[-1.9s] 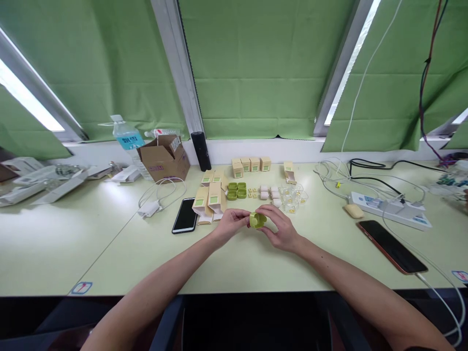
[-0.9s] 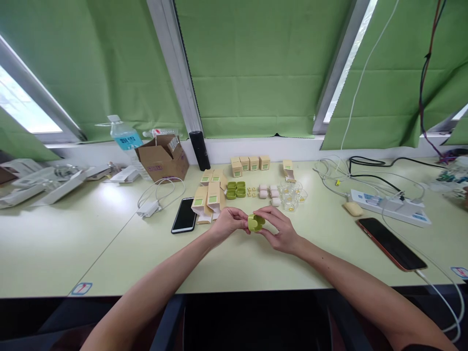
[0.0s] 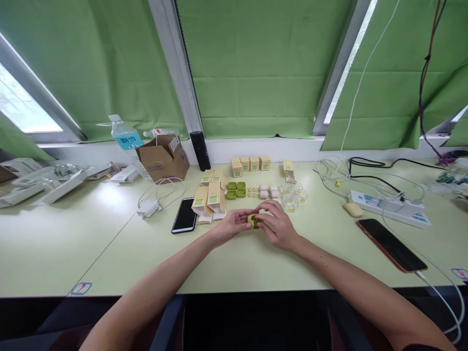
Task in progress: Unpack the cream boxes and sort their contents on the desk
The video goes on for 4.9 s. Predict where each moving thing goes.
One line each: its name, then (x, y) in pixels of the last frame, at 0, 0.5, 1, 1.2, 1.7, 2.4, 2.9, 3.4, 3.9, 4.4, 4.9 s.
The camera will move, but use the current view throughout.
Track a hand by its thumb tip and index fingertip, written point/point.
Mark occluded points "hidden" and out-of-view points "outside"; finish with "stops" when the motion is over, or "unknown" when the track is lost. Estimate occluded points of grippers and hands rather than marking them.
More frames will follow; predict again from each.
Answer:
green plastic lid: (254, 221) (253, 225) (246, 214) (245, 216) (243, 215) (241, 205) (243, 202) stops
small yellow ring plug: (251, 219) (252, 223) hidden hidden hidden (254, 201) stops
left hand: (255, 227)/(260, 214) (258, 232)/(261, 218) (251, 222)/(250, 210) (248, 222)/(251, 213) (245, 221)/(240, 218) (236, 208)/(239, 212) (234, 205)/(239, 209) (241, 226)/(244, 229) (240, 225)/(245, 229) (243, 226)/(249, 227) (241, 215)/(245, 209)
right hand: (259, 224)/(253, 221) (258, 223)/(254, 227) (265, 209)/(263, 212) (261, 200)/(260, 205) (259, 202)/(257, 207) (254, 232)/(254, 235) (254, 233)/(255, 236) (260, 221)/(258, 225) (267, 171)/(266, 162) (258, 170)/(261, 166) (263, 180)/(258, 167)

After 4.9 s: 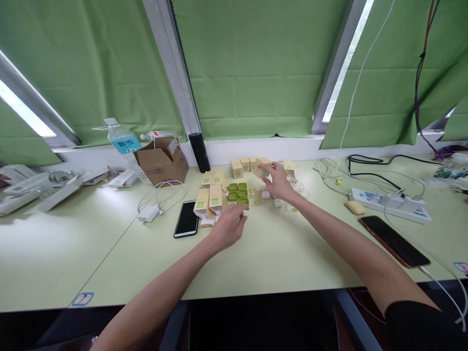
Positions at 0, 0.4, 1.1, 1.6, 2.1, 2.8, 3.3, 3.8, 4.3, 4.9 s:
cream cardboard box: (261, 169) (250, 217) (257, 228) (254, 220) (256, 224) (254, 221) (252, 219) (258, 227) (236, 205) (244, 204)
green plastic lid: hidden hidden hidden hidden hidden hidden hidden hidden (270, 211) (265, 221)
clear plastic container: hidden hidden hidden hidden hidden hidden hidden hidden (266, 217) (264, 228)
left hand: (243, 217)/(248, 211) (251, 228)/(248, 208) (249, 233)/(259, 221) (250, 227)/(250, 209) (249, 230)/(254, 218) (246, 229)/(254, 209) (246, 227)/(252, 207) (246, 231)/(265, 217) (234, 216)/(238, 195) (235, 203)/(240, 196)
right hand: (265, 180)/(259, 168) (262, 231)/(259, 233) (264, 231)/(261, 212) (272, 216)/(268, 204) (273, 220)/(261, 221) (273, 222)/(260, 219) (264, 225)/(265, 231) (262, 222)/(262, 226) (274, 206)/(275, 210) (269, 215)/(266, 208)

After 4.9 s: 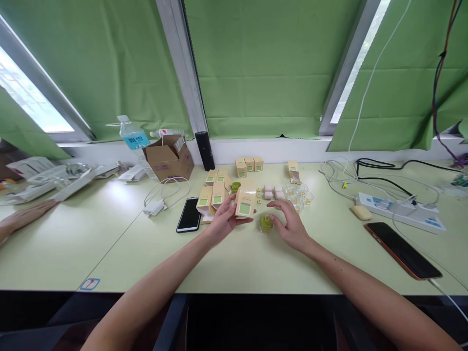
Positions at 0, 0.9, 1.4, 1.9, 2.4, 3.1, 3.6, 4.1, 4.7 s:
cream cardboard box: (245, 203) (255, 203) (263, 192) (261, 198) (260, 199) (259, 202) (260, 199) (258, 203) (256, 202)
left hand: (236, 202)/(242, 195) (243, 205)/(248, 192) (255, 212)/(254, 190) (256, 215)/(253, 195) (255, 216)/(253, 196) (254, 222)/(253, 197) (257, 219)/(254, 196) (258, 220)/(260, 204) (255, 210)/(255, 202)
right hand: (271, 215)/(268, 208) (259, 207)/(249, 203) (266, 197)/(261, 196) (263, 202)/(260, 202) (262, 204)/(259, 203) (260, 206)/(259, 206) (264, 201)/(261, 202) (261, 204)/(261, 200) (261, 208)/(266, 205)

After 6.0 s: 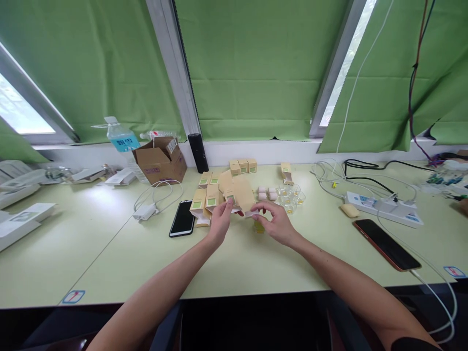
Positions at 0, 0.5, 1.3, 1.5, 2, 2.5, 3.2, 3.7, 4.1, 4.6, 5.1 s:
cream cardboard box: (238, 194) (273, 167) (272, 172) (270, 171) (270, 170) (274, 172) stops
green plastic lid: (258, 226) (258, 226) (258, 226) (258, 226) (258, 226) (258, 226) (257, 224) (261, 211) (253, 209) (242, 201) (245, 202)
clear plastic container: (260, 231) (260, 231) (260, 231) (260, 231) (260, 231) (260, 231) (256, 231) (252, 225) (255, 226) (286, 208) (303, 209)
left hand: (232, 197)/(240, 215) (239, 201)/(244, 208) (243, 208)/(245, 208) (243, 209)/(245, 208) (244, 209)/(246, 209) (243, 214)/(247, 209) (257, 234)/(256, 212) (255, 230)/(252, 206) (250, 214)/(250, 204) (241, 204)/(239, 197) (242, 206)/(240, 199)
right hand: (252, 214)/(250, 213) (283, 168)/(282, 172) (282, 173)/(281, 173) (277, 179)/(271, 175) (274, 181)/(271, 178) (271, 188)/(268, 184) (259, 220)/(260, 223) (264, 206)/(266, 209) (262, 211)/(260, 209) (287, 201)/(284, 208) (311, 209)/(308, 212)

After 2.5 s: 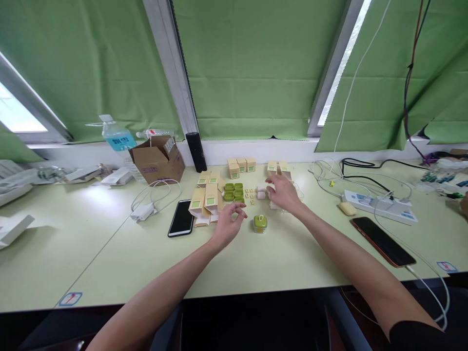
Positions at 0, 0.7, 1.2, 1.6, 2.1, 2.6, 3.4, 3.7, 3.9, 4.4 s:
green plastic lid: (260, 221) (256, 223) (261, 210) (252, 209) (241, 201) (244, 202) (249, 208) (252, 211) (252, 211) (250, 215)
clear plastic container: (260, 229) (255, 230) (251, 224) (254, 225) (285, 207) (302, 207) stops
left hand: (242, 213)/(246, 208) (256, 233)/(255, 211) (254, 229)/(251, 205) (249, 213)/(249, 203) (240, 204)/(238, 197) (241, 205)/(239, 198) (253, 211)/(246, 207) (256, 215)/(248, 215) (256, 217)/(250, 216) (253, 217)/(249, 222)
right hand: (270, 187)/(267, 183) (258, 219)/(259, 222) (263, 205)/(265, 208) (261, 210)/(259, 208) (286, 200)/(283, 207) (309, 208)/(307, 211) (249, 226)/(246, 217) (256, 220)/(252, 216) (257, 218)/(253, 213) (255, 223)/(251, 214)

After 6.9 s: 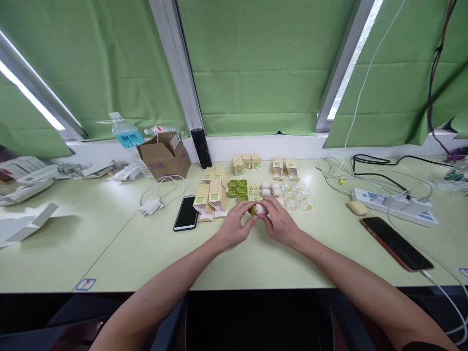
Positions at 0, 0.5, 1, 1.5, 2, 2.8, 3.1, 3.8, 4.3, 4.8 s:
pale pink insert: (260, 209) (269, 200) (269, 199) (267, 200) (267, 201) hidden hidden hidden hidden hidden
left hand: (256, 216)/(260, 204) (255, 216)/(255, 205) (247, 210)/(246, 196) (247, 211)/(247, 197) (250, 211)/(249, 197) (253, 211)/(255, 207) (256, 212)/(253, 213) (255, 211)/(255, 212) (256, 212)/(258, 203) (257, 215)/(259, 204)
right hand: (260, 214)/(255, 204) (271, 204)/(266, 196) (268, 201)/(266, 197) (268, 203)/(266, 197) (261, 220)/(261, 219) (264, 217)/(259, 202) (261, 220)/(256, 205) (261, 218)/(256, 202) (264, 216)/(255, 202) (262, 219)/(256, 214)

